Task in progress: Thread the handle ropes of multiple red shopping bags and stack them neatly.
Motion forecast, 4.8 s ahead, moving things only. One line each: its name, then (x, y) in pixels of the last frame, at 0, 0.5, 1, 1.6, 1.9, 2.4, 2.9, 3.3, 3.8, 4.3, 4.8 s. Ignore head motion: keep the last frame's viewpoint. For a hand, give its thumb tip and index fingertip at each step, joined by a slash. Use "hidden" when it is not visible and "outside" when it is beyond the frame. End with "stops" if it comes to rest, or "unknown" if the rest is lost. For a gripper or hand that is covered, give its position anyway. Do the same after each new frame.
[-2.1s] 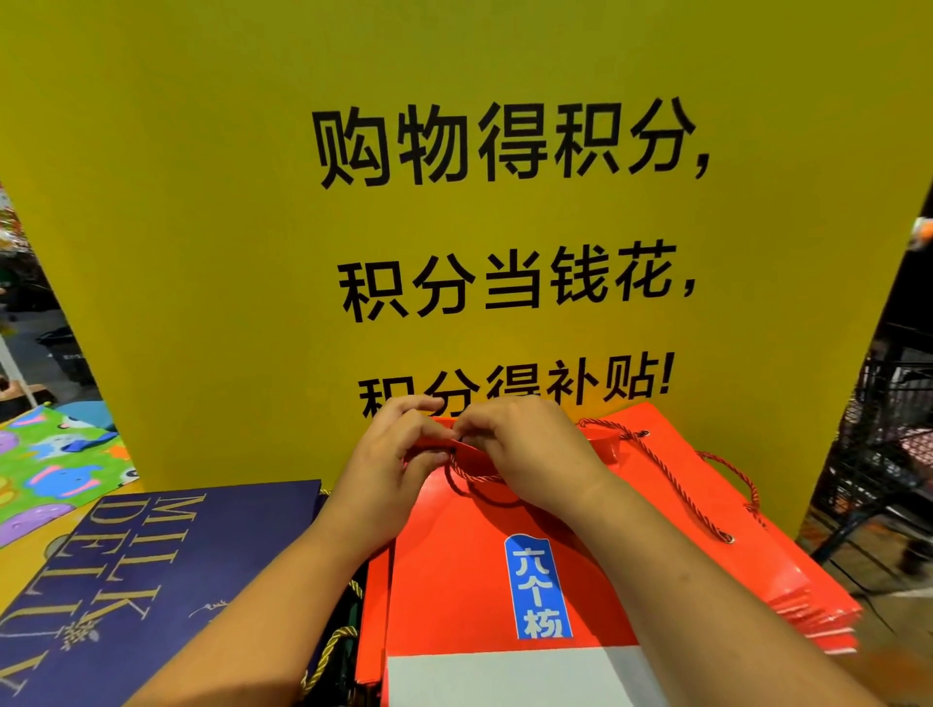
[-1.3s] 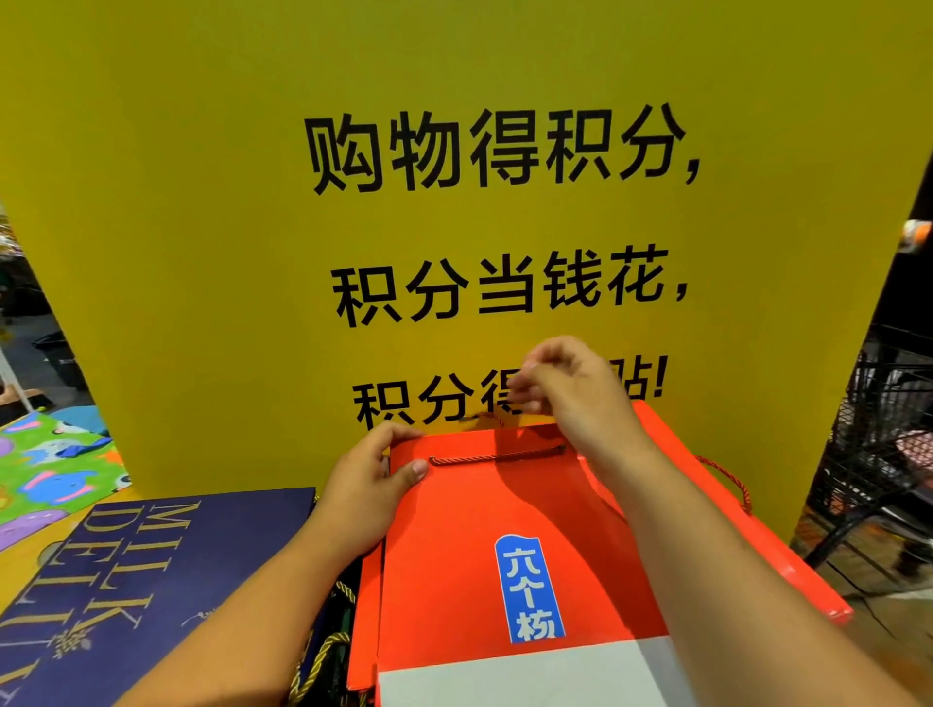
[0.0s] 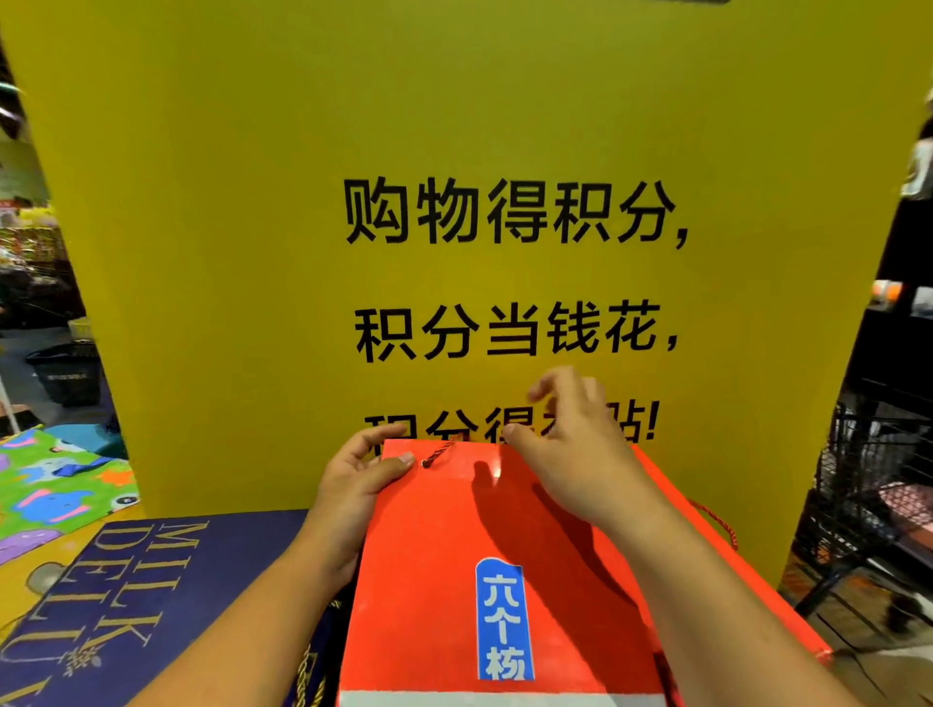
red paper shopping bag: (500, 612) (586, 573) (552, 584) (513, 645) (515, 669) (524, 679) (520, 679) (520, 680) (526, 669) (526, 656) (505, 663)
left hand: (412, 460)/(406, 431) (468, 506)/(490, 465) (420, 499)/(413, 474) (419, 507)/(402, 531) (441, 558)/(416, 559) (432, 588)/(408, 572) (444, 523)/(402, 525) (440, 479)/(417, 514) (453, 332)/(493, 341) (570, 333)/(568, 322) (529, 529)/(537, 525)
right hand: (493, 427)/(515, 411) (430, 413)/(439, 455) (595, 493)/(586, 419) (538, 509)/(553, 475) (539, 513)/(555, 482) (538, 513)/(557, 482) (540, 513)/(560, 487) (540, 512)/(560, 483) (536, 512)/(557, 485) (537, 514)/(557, 488) (552, 505)/(545, 484)

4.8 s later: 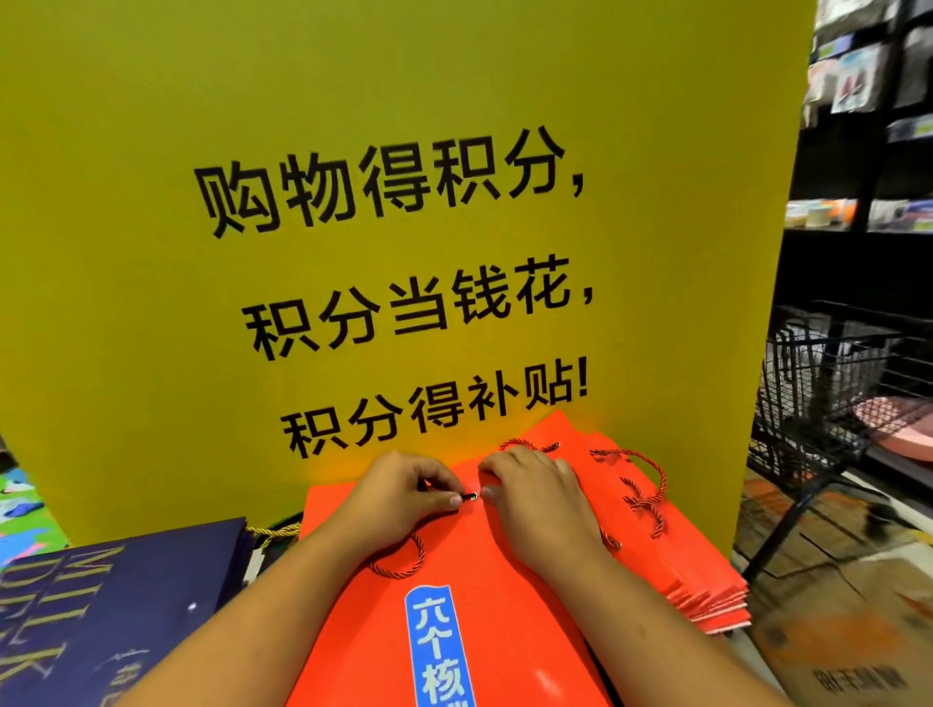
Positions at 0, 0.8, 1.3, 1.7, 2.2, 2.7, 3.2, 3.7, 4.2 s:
red paper shopping bag: (440, 638) (437, 629) (436, 631) (447, 622) (455, 612) (447, 613) (436, 613) (463, 606) (454, 501)
left hand: (461, 503)/(465, 498) (480, 500)/(451, 483) (474, 505)/(453, 516) (499, 516)/(474, 475) (482, 488)/(479, 459) (415, 407)/(419, 449) (333, 359)/(343, 405) (467, 448)/(450, 459) (329, 373)/(325, 410)
right hand: (482, 476)/(476, 455) (489, 480)/(486, 482) (481, 496)/(508, 494) (495, 417)/(497, 426) (568, 329)/(562, 334) (504, 505)/(507, 454) (505, 494)/(518, 462) (479, 438)/(487, 419) (666, 366)/(598, 423)

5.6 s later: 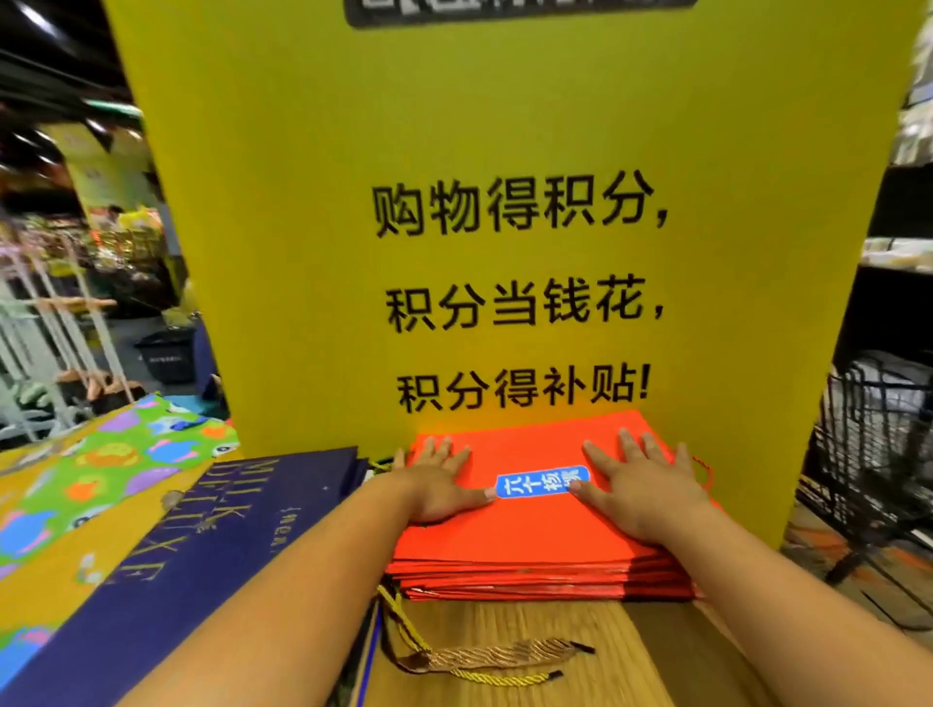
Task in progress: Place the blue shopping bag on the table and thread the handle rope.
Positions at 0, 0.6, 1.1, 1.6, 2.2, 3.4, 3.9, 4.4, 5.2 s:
red paper shopping bag: (539, 488) (614, 417) stops
blue Milk Deluxe shopping bag: (204, 561) (216, 577) (250, 559) (429, 486) (566, 523) (525, 516) (524, 528) stops
left hand: (489, 491)/(469, 441) (187, 546)/(161, 525) (233, 541)/(210, 507) (358, 433)/(325, 373) (506, 427)/(505, 404) (487, 438)/(484, 421) (493, 441)/(489, 418) (495, 442)/(497, 422) (508, 446)/(486, 431)
right hand: (571, 482)/(586, 435) (259, 560)/(335, 557) (309, 527)/(340, 527) (475, 403)/(467, 393) (628, 445)/(659, 441) (523, 281)/(489, 281) (510, 419)/(506, 417) (512, 437)/(511, 438) (515, 406)/(511, 427)

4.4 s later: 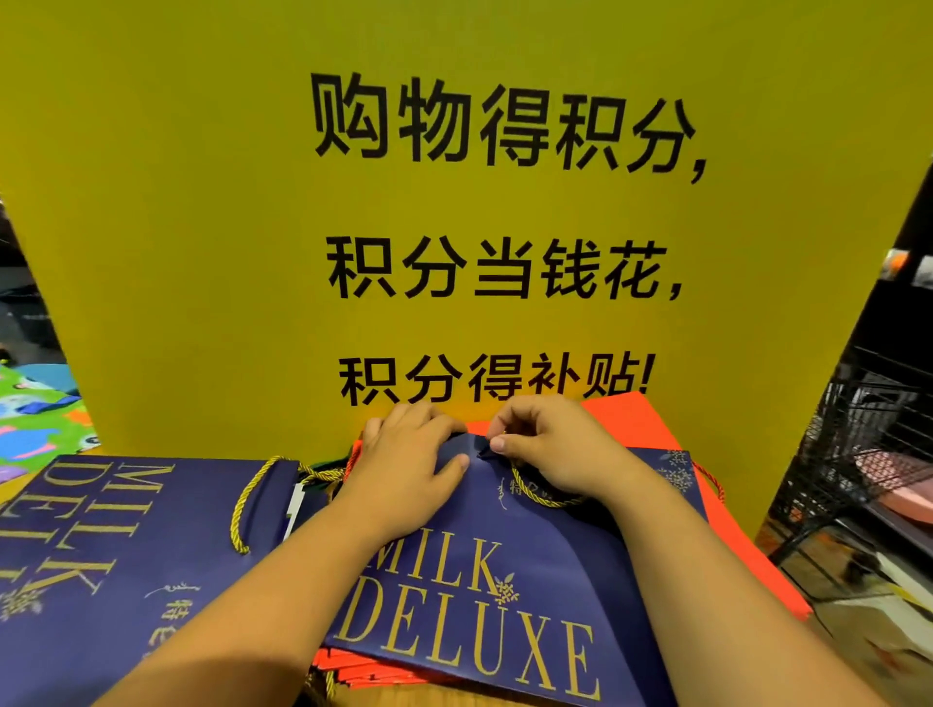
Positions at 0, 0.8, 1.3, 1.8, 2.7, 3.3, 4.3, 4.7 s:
blue Milk Deluxe shopping bag: (510, 576) (510, 574) (508, 582) (509, 584) (507, 574) (512, 569) (547, 467) (560, 332)
left hand: (469, 448)/(469, 420) (488, 455)/(458, 433) (496, 482)/(451, 467) (475, 477)/(443, 474) (460, 448)/(450, 441) (445, 429)/(446, 425) (390, 377)/(396, 367) (345, 358)/(474, 382)
right hand: (492, 441)/(491, 443) (501, 403)/(494, 431) (482, 449)/(484, 448) (482, 457)/(469, 460) (561, 350)/(550, 350) (533, 354)/(586, 384) (701, 411)/(663, 361) (631, 352)/(573, 370)

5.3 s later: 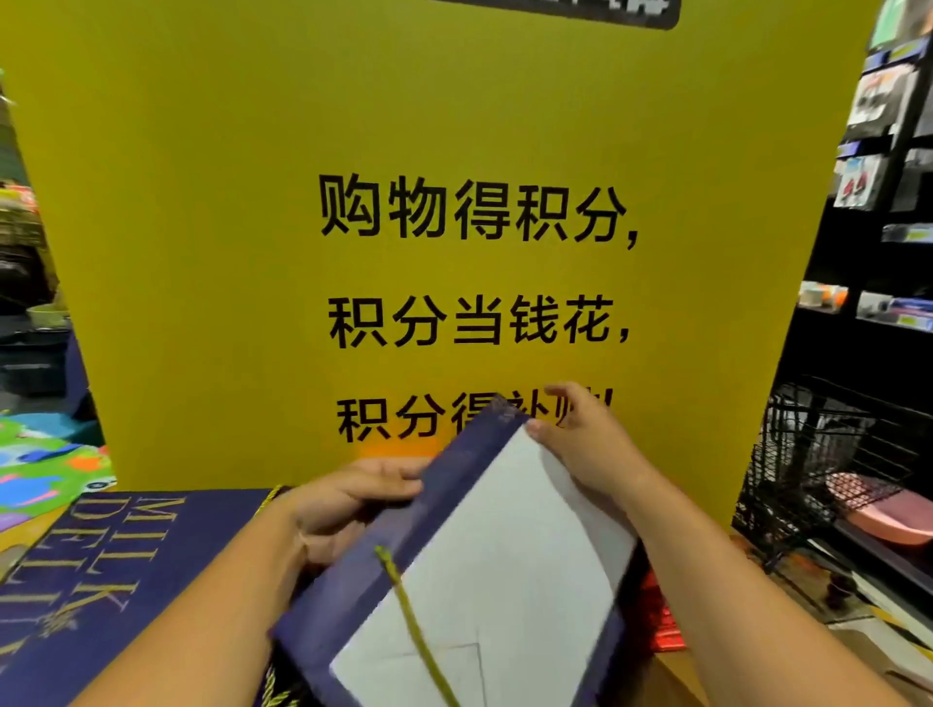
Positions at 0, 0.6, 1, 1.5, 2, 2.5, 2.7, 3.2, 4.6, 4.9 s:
blue Milk Deluxe shopping bag: (474, 583) (496, 569) (469, 589) (464, 580) (477, 577) (470, 592) (475, 592) (474, 593) (499, 594) (497, 596)
left hand: (420, 496)/(451, 472) (444, 491)/(442, 503) (410, 450)/(413, 457) (433, 294)/(459, 301) (487, 465)/(493, 468) (501, 496)/(508, 493) (500, 490)/(510, 489) (498, 487)/(507, 488) (523, 496)/(507, 495) (519, 501)/(498, 505)
right hand: (523, 425)/(538, 396) (586, 475)/(575, 447) (487, 527)/(495, 475) (484, 525)/(498, 480) (520, 483)/(515, 468) (523, 479)/(515, 466) (523, 479)/(516, 466) (523, 479)/(516, 466) (522, 474)/(538, 490) (519, 486)/(555, 482)

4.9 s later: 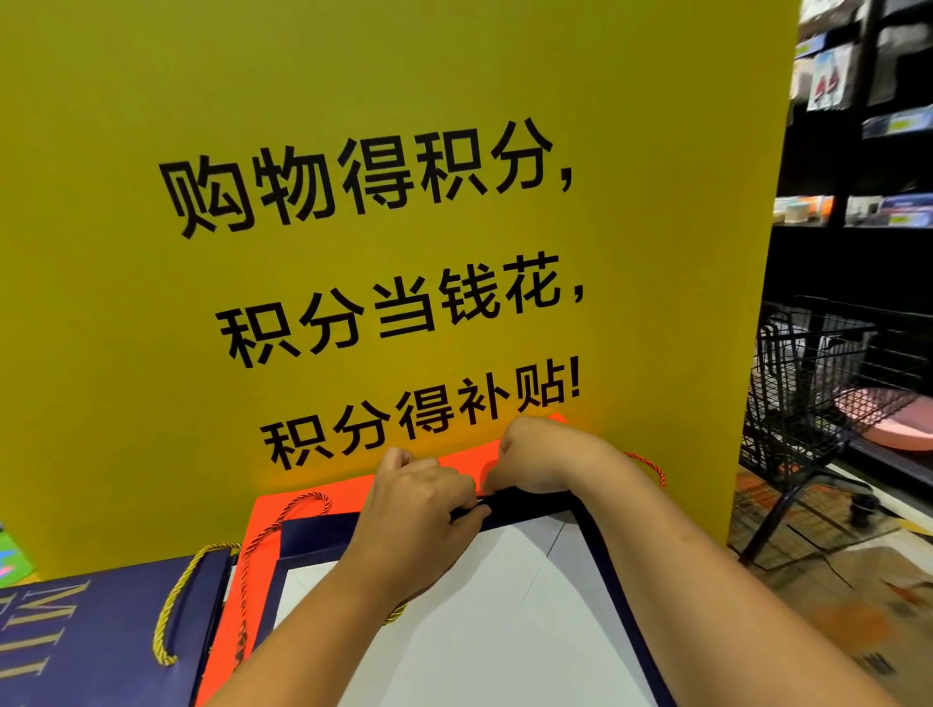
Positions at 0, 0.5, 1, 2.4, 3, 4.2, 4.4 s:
blue Milk Deluxe shopping bag: (466, 624) (464, 620) (466, 596) (441, 571) (405, 600) (400, 646) (400, 646)
blue Milk Deluxe shopping bag: (95, 641) (95, 641) (95, 641) (95, 641) outside outside outside
left hand: (483, 506)/(456, 517) (491, 505)/(458, 512) (469, 493)/(472, 485) (405, 657)/(408, 500) (178, 648)/(190, 561) outside (18, 668)/outside
right hand: (482, 488)/(520, 477) (479, 422)/(496, 446) (530, 352)/(528, 349) (491, 602)/(477, 465) (348, 573)/(373, 552) (186, 660)/(224, 634) (196, 611)/(202, 583)

